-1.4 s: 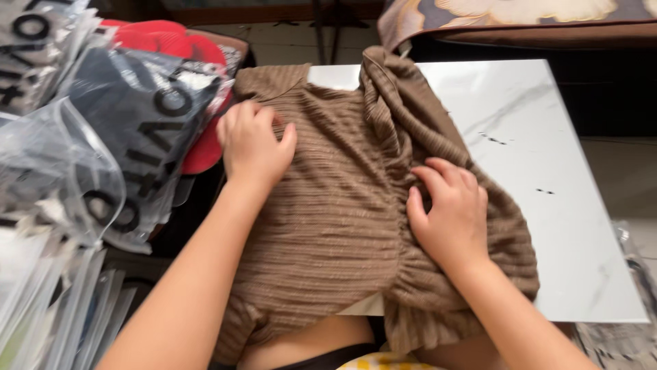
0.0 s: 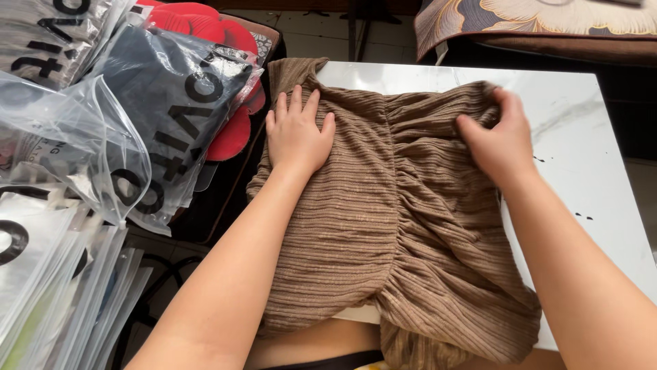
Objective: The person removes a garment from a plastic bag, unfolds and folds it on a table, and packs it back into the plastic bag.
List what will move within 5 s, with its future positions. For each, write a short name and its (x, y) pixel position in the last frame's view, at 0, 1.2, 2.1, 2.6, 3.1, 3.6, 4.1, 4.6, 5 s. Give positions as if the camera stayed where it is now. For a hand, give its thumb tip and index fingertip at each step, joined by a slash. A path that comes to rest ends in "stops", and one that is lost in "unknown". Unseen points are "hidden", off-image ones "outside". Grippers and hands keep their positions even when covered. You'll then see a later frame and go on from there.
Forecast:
brown ribbed long-sleeved top: (385, 211) (388, 200) (386, 199) (389, 200) (385, 189) (400, 152) (384, 159) (389, 133) (386, 130)
left hand: (328, 116)/(312, 91) (346, 113)/(323, 85) (340, 119)/(317, 91) (344, 115)/(321, 88) (346, 101)/(319, 71) (364, 59)/(336, 29) (353, 161)/(333, 122) (361, 119)/(339, 83) (357, 124)/(337, 90)
right hand: (460, 118)/(492, 90) (501, 89)/(505, 97) (515, 70)/(519, 70) (538, 42)/(538, 38) (443, 169)/(464, 134) (449, 94)/(469, 56) (463, 204)/(531, 177) (531, 135)/(538, 104) (501, 193)/(541, 163)

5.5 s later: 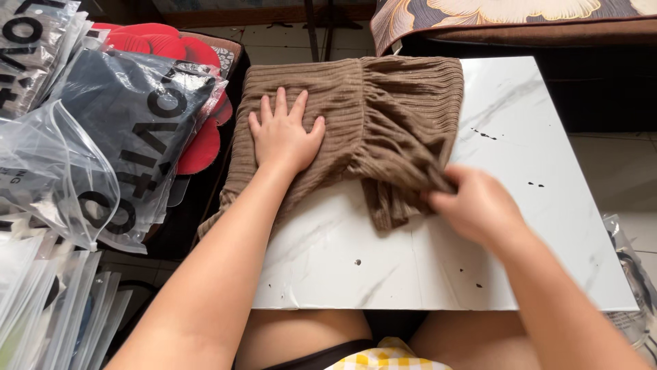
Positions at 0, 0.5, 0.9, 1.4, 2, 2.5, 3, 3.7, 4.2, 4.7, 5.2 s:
brown ribbed long-sleeved top: (349, 128) (338, 118) (333, 108) (321, 116) (336, 130) (349, 132) (347, 127) (349, 128) (380, 145) (404, 162) (406, 150)
left hand: (318, 122)/(300, 92) (402, 184)/(401, 101) (321, 96)/(341, 92) (360, 108)/(361, 107) (454, 228)/(453, 223) (350, 147)/(333, 114) (347, 144)/(328, 110) (350, 135)/(327, 106) (393, 193)/(373, 154) (334, 135)/(302, 106) (321, 106)/(286, 82)
right hand: (432, 195)/(437, 184) (453, 101)/(441, 93) (445, 130)/(432, 122) (434, 85)/(423, 97) (448, 182)/(453, 170) (388, 156)/(405, 126) (373, 208)/(383, 156) (473, 170)/(466, 169) (389, 117)/(398, 83) (438, 139)/(456, 107) (443, 126)/(465, 96)

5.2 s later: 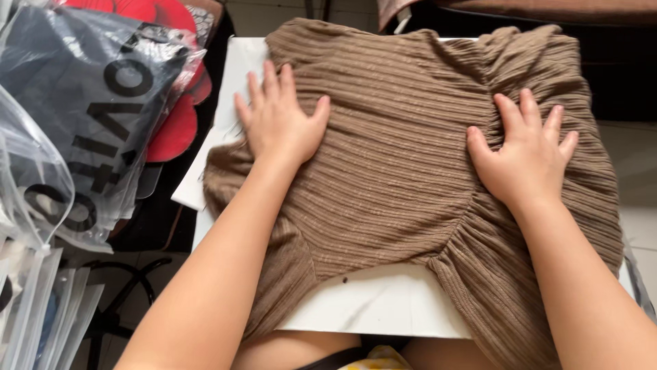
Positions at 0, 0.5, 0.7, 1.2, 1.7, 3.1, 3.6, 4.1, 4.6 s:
brown ribbed long-sleeved top: (421, 159) (407, 141) (405, 134) (397, 130) (406, 108) (389, 132) (385, 141) (403, 155) (394, 123)
left hand: (321, 98)/(278, 64) (304, 75)/(262, 44) (307, 67)/(273, 32) (321, 155)/(301, 111) (305, 108)/(296, 86) (245, 204)/(268, 177) (208, 177)/(225, 170) (210, 130)/(233, 128) (265, 98)/(263, 89)
right hand: (469, 133)/(500, 96) (452, 99)/(485, 67) (464, 73)/(492, 35) (464, 167)/(486, 131) (451, 155)/(458, 108) (517, 189)/(517, 184) (520, 235)/(523, 213) (562, 218)/(548, 208) (435, 153)/(444, 113)

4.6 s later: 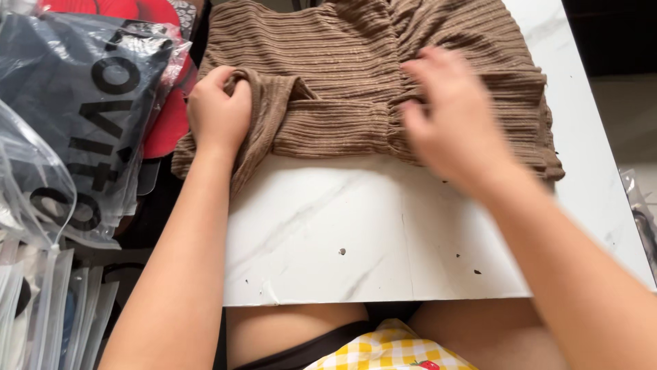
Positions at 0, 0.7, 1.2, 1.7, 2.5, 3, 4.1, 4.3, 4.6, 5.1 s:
brown ribbed long-sleeved top: (370, 87) (382, 83) (384, 95) (369, 117) (363, 90) (372, 90) (376, 83) (376, 77) (377, 92) (369, 88)
left hand: (242, 80)/(240, 72) (264, 99)/(255, 89) (213, 194)/(179, 164) (253, 165)/(267, 164) (263, 113)/(264, 89) (220, 95)/(208, 91) (221, 90)/(213, 72) (234, 88)/(225, 70) (223, 70)/(225, 67) (245, 43)/(264, 35)
right hand: (410, 109)/(415, 69) (458, 109)/(474, 65) (318, 216)/(303, 199) (241, 275)/(241, 244) (470, 77)/(456, 84) (488, 31)/(486, 28) (540, 14)/outside (438, 116)/(440, 89) (465, 81)/(459, 71) outside

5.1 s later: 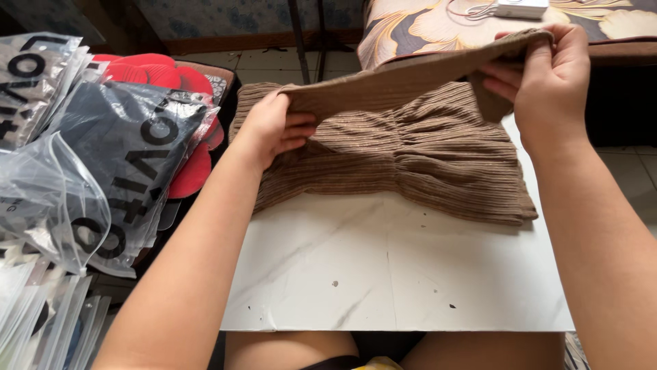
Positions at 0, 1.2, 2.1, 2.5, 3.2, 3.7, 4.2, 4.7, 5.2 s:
brown ribbed long-sleeved top: (380, 139) (384, 145) (381, 141) (379, 140) (383, 178) (380, 171) (376, 173) (376, 190) (382, 207)
left hand: (282, 98)/(297, 92) (311, 158)/(291, 152) (257, 126)/(249, 115) (328, 138)/(310, 106) (327, 183)/(309, 147) (276, 104)/(264, 89) (270, 66)/(263, 67) (269, 132)/(254, 130) (278, 92)/(252, 111)
right hand: (536, 37)/(531, 35) (481, 160)/(473, 144) (476, 131)/(470, 129) (437, 144)/(445, 118) (445, 202)/(460, 168) (426, 105)/(416, 82) (427, 112)/(423, 87) (439, 123)/(442, 102) (458, 103)/(450, 88)

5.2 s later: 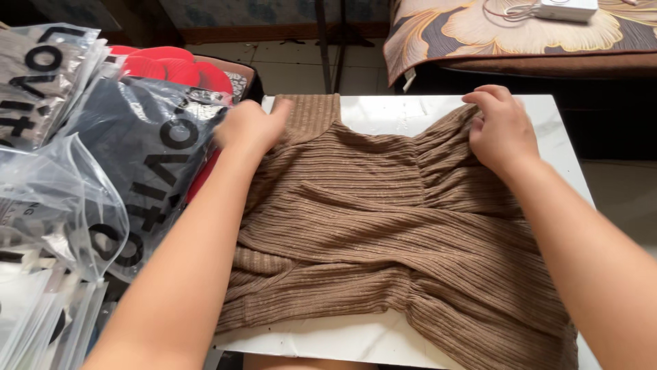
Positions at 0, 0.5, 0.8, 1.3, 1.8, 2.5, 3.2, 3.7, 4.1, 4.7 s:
brown ribbed long-sleeved top: (395, 226) (389, 236) (394, 222) (393, 184) (391, 178) (374, 185) (384, 181) (409, 179) (417, 186) (406, 190)
left hand: (287, 104)/(259, 122) (273, 99)/(279, 98) (262, 131)/(251, 130) (289, 148)/(274, 148) (284, 149)/(267, 143) (286, 156)/(283, 151) (277, 159)/(278, 156) (302, 166)/(300, 150) (372, 193)/(374, 153) (287, 145)/(297, 115)
right hand: (477, 118)/(468, 101) (474, 138)/(474, 130) (517, 174)/(524, 164) (487, 169)/(481, 155) (485, 173)/(503, 141) (295, 143)/(270, 138) (412, 100)/(412, 88) (488, 180)/(493, 174) (465, 172)/(467, 165) (534, 172)/(551, 173)

